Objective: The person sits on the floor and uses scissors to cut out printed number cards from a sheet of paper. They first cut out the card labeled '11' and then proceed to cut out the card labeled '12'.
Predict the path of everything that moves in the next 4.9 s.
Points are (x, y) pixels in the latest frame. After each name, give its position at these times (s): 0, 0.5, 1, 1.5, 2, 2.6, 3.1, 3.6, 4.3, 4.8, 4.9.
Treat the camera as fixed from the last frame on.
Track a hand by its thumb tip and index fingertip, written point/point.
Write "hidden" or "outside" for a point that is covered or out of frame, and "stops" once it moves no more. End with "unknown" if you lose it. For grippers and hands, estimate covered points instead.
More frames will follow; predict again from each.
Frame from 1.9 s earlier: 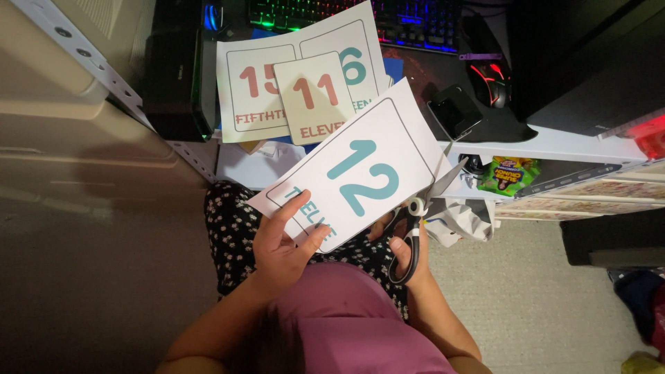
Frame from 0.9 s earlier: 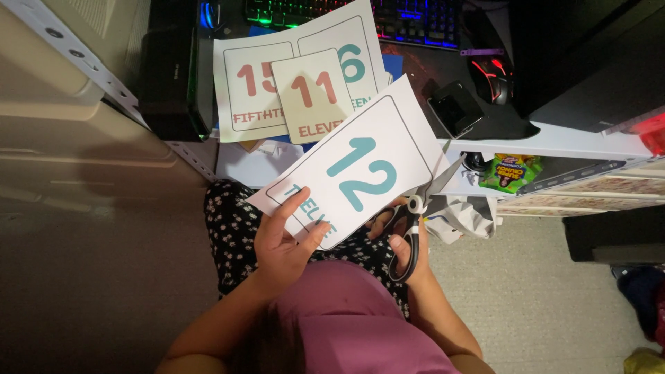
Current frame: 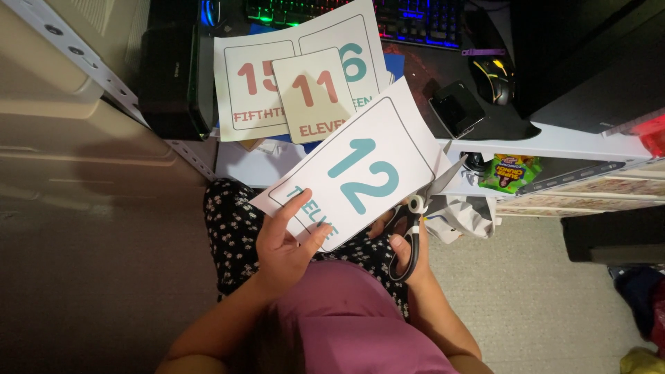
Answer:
white number 12 card: (353, 171) (353, 172) (355, 174) (355, 174) (353, 175) (355, 175) (354, 175) (356, 175) (353, 175) (342, 167) (341, 164)
left hand: (327, 232)/(306, 201) (327, 235)/(306, 204) (328, 235)/(308, 204) (328, 237)/(308, 206) (329, 237)/(309, 206) (330, 236)/(308, 206) (331, 237)/(309, 207) (332, 240)/(310, 209) (329, 237)/(306, 205) (317, 221)/(294, 184) (313, 216)/(293, 183)
right hand: (398, 238)/(398, 194) (395, 237)/(394, 195) (397, 236)/(397, 195) (399, 234)/(398, 193) (400, 235)/(392, 197) (398, 236)/(394, 196) (401, 232)/(394, 197) (405, 233)/(398, 194) (406, 236)/(394, 196) (400, 242)/(383, 215) (399, 243)/(382, 216)

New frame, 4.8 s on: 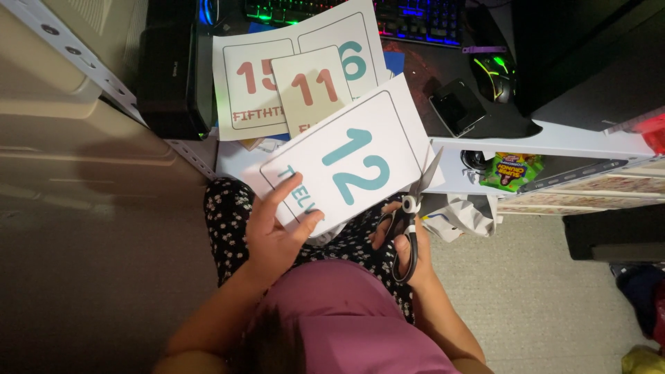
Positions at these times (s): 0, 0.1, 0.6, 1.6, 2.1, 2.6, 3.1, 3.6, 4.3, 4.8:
white number 12 card: (343, 164) (341, 161) (339, 155) (334, 147) (332, 149) (332, 149) (329, 147) (327, 148) (335, 161) (340, 165)
black and white scissors: (410, 207) (409, 208) (408, 210) (397, 215) stops
left hand: (317, 218)/(294, 181) (314, 213)/(294, 180) (310, 201)/(289, 166) (295, 183)/(279, 140) (293, 183)/(275, 137) (294, 184)/(277, 135) (292, 182)/(275, 135) (290, 184)/(271, 138) (293, 193)/(279, 150) (299, 196)/(285, 155)
right hand: (401, 239)/(384, 212) (401, 239)/(383, 214) (398, 243)/(381, 216) (388, 253)/(375, 223) stops

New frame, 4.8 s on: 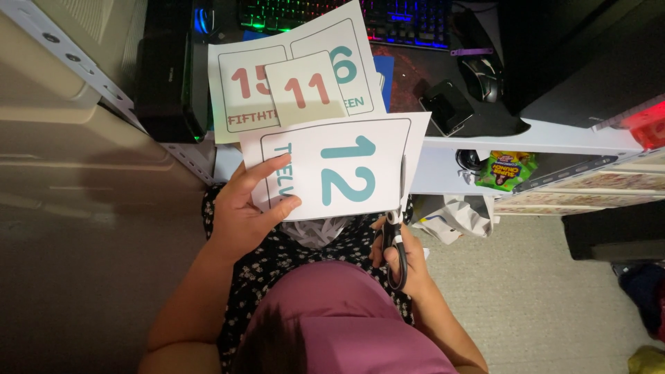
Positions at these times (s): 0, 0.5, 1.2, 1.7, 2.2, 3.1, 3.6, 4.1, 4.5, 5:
white number 12 card: (335, 168) (344, 178) (349, 189) (348, 189) (351, 196) (334, 170) (323, 164) (325, 169) stops
black and white scissors: (394, 218) (401, 228) (404, 239) (404, 239) (412, 245) (392, 211) (383, 214) (400, 210) stops
left hand: (295, 200)/(281, 159) (304, 208)/(293, 169) (307, 217)/(299, 177) (307, 218)/(300, 179) (312, 221)/(308, 184) (309, 196)/(279, 149) (333, 206)/(308, 165) (330, 214)/(303, 172) stops
right hand: (387, 251)/(372, 228) (381, 242)/(378, 230) (384, 239)/(382, 235) (385, 238)/(383, 238) (390, 239)/(390, 231) (373, 237)/(370, 234) (365, 242)/(358, 221) (379, 241)/(377, 200) (381, 242)/(380, 200) (386, 241)/(384, 201)

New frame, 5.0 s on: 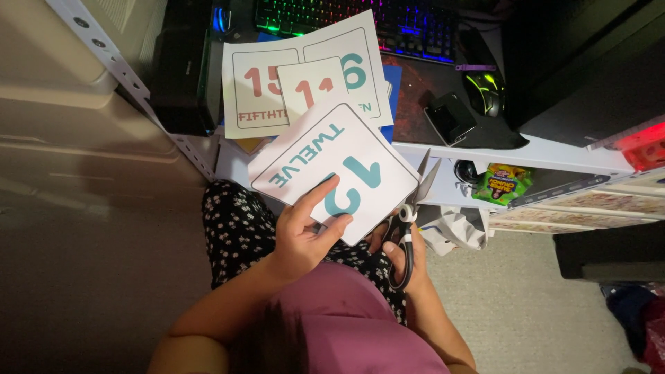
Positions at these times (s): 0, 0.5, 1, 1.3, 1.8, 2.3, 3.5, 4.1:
white number 12 card: (334, 170) (333, 167) (327, 155) (326, 150) (326, 144) (329, 133) (338, 124) (338, 125)
black and white scissors: (406, 215) (407, 216) (404, 217) (402, 218) (399, 219) (395, 221) (389, 226) (388, 227)
left hand: (337, 217)/(313, 172) (338, 215)/(316, 170) (336, 212)/(313, 167) (334, 210)/(312, 165) (334, 205)/(311, 160) (331, 195)/(310, 149) (327, 185)/(307, 140) (329, 187)/(311, 143)
right hand: (387, 245)/(386, 205) (386, 245)/(385, 208) (385, 249)/(380, 222) (384, 249)/(378, 223) (380, 249)/(375, 225) (378, 251)/(373, 229) (375, 258)/(370, 237) (374, 256)/(370, 238)

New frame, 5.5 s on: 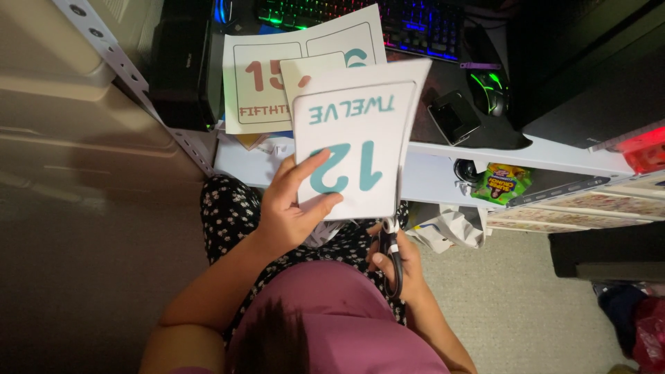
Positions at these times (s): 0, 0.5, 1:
white number 12 card: (352, 144) (358, 154) (364, 163)
left hand: (340, 196)/(325, 155) (340, 203)/(328, 164) (345, 209)/(335, 168)

